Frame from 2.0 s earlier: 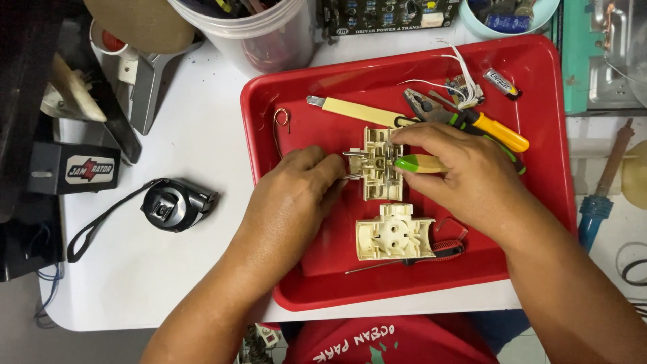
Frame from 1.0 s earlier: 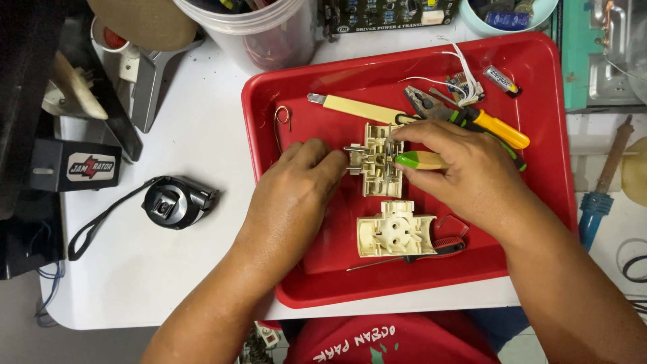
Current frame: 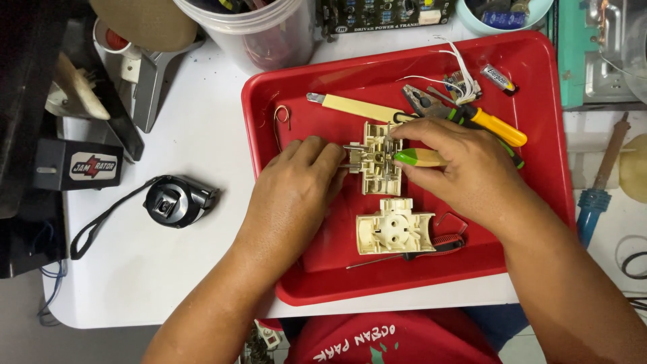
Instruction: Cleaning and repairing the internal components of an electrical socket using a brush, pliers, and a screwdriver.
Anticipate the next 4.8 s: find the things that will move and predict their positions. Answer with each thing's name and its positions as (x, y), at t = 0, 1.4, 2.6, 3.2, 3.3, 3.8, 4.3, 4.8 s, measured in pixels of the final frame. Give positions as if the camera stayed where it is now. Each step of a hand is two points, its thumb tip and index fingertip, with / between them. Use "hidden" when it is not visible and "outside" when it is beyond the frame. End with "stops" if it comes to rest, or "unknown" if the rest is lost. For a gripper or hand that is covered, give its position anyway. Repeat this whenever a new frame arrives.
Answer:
cream socket adapter half with metal pins: (379, 159) (379, 167) (384, 151) (388, 144) (379, 149) (337, 154) (343, 153) (349, 187)
wooden brush with green tip: (426, 158) (421, 162) (446, 152) (474, 149) (457, 163) (406, 185) (497, 190) (426, 215)
left hand: (345, 171)/(334, 163) (368, 193)/(375, 141) (353, 165)/(341, 91) (361, 150)/(373, 128) (360, 142)/(392, 147) (332, 111)/(360, 133) (324, 111)/(375, 133) (346, 143)/(378, 183)
right hand: (401, 166)/(393, 134) (396, 153)/(389, 144) (408, 127)/(408, 127) (418, 115)/(422, 121) (407, 122)/(407, 123) (367, 137)/(362, 125) (536, 111)/(474, 101) (425, 212)/(418, 185)

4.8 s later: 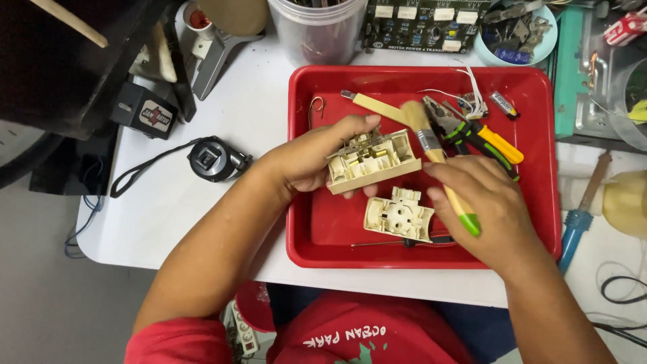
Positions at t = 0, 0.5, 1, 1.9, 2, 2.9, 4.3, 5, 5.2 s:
cream socket adapter half with metal pins: (372, 161) (374, 165) (396, 172) (400, 175) (401, 171) (375, 139) (378, 123) (353, 106) (355, 106)
wooden brush with green tip: (440, 165) (421, 166) (418, 166) stops
left hand: (377, 120)/(395, 164) (381, 128)/(393, 172) (383, 160)/(401, 170) (384, 173)/(401, 174) (388, 168)/(403, 173) (367, 100)/(404, 132) (383, 157)/(410, 115) (364, 113)/(382, 127) (363, 109)/(381, 127)
right hand: (433, 195)/(429, 171) (403, 218)/(413, 172) (408, 210)/(413, 161) (411, 205)/(415, 163) (412, 203)/(414, 164) (416, 196)/(420, 167) (422, 179)/(426, 157) (507, 174)/(504, 175) (472, 199)/(470, 198)

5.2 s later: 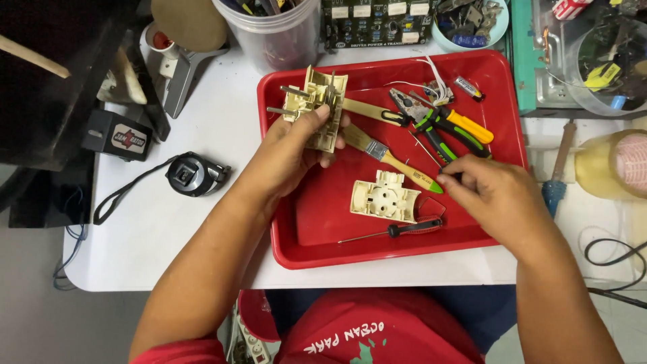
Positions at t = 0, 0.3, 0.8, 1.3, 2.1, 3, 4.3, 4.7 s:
cream socket adapter half with metal pins: (318, 106) (324, 111) (328, 114) (336, 125) (328, 116) (331, 119) stops
screwdriver with red and black handle: (451, 175) (450, 171) (427, 157) (445, 158) (365, 114) (369, 113) (375, 123) (380, 125)
left hand: (326, 108)/(347, 123) (327, 112)/(345, 121) (333, 116)/(346, 129) (315, 92)/(357, 123) (308, 90)/(350, 110) (315, 94)/(355, 112) (315, 91)/(351, 129) (316, 91)/(350, 140)
right hand: (447, 183)/(445, 182) (444, 176)/(448, 164) (428, 162)/(435, 165) (439, 155)/(443, 151) (375, 119)/(363, 109) (379, 119)/(375, 116) (358, 114)/(381, 129) (360, 114)/(379, 129)

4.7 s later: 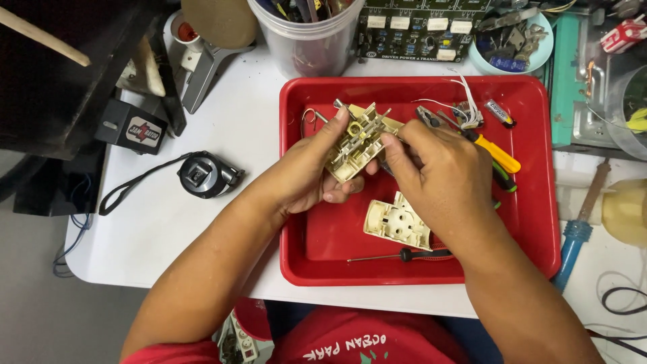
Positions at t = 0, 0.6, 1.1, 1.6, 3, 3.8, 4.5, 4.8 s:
screwdriver with red and black handle: (408, 150) (414, 150) (416, 149) (415, 142) (382, 159) (386, 162) (396, 152) (396, 153)
left hand: (346, 108)/(375, 162) (347, 109)/(380, 148) (345, 109)/(380, 146) (339, 103)/(378, 131) (343, 107)/(366, 152) (341, 107)/(364, 150) (341, 107)/(377, 137) (342, 108)/(378, 143)
right hand: (389, 136)/(407, 153) (394, 134)/(412, 155) (392, 134)/(413, 160) (397, 130)/(409, 152) (364, 152)/(380, 170) (363, 151)/(372, 164) (381, 143)/(387, 153) (378, 143)/(388, 159)

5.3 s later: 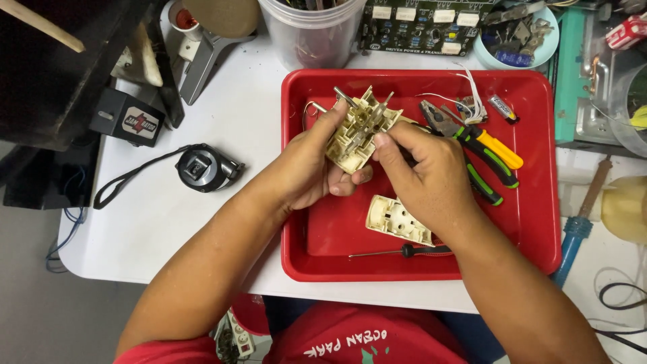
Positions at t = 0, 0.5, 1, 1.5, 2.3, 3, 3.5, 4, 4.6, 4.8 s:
screwdriver with red and black handle: (405, 154) (408, 155) (421, 146) (424, 146) (418, 148) (510, 110) (535, 128) (524, 108) (558, 92) (572, 86)
small Energizer battery: (503, 108) (503, 108) (503, 108) (503, 108) (503, 108) (497, 102) (494, 100) (528, 80) (560, 57) (570, 47)
left hand: (347, 100)/(380, 133) (345, 99)/(379, 133) (348, 101)/(385, 127) (347, 103)/(386, 131) (349, 103)/(388, 130) (342, 102)/(379, 128) (340, 100)/(374, 127) (336, 99)/(375, 128) stops
right hand: (380, 137)/(379, 157) (381, 138)/(379, 158) (400, 128)/(397, 147) (399, 125)/(400, 153) (394, 129)/(401, 150) (491, 100)/(490, 97) (499, 118)/(508, 106) (529, 107)/(538, 89) (559, 63)/(574, 58) (564, 55)/(583, 39)

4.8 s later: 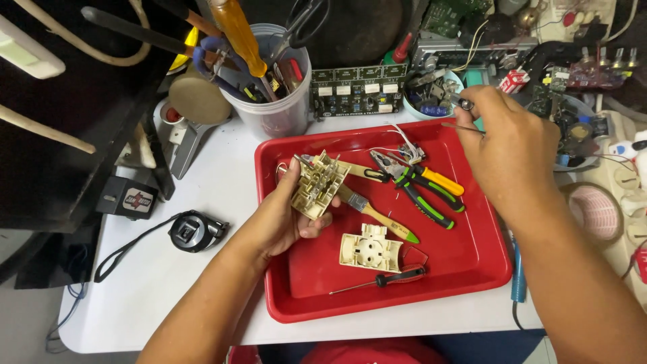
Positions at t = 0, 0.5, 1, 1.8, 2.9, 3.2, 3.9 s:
screwdriver with red and black handle: (472, 129) (491, 123) (454, 133) (453, 136) (549, 77) (572, 63) (567, 56)
small Energizer battery: (463, 103) (462, 89) (425, 110) (432, 113) (592, 36) (575, 42) (534, 56)
right hand: (460, 109)/(468, 98) (470, 102)/(477, 84) (433, 115)/(442, 110) (441, 126)/(446, 113) (616, 44)/(619, 47) (554, 68)/(561, 59) (551, 59)/(553, 45)

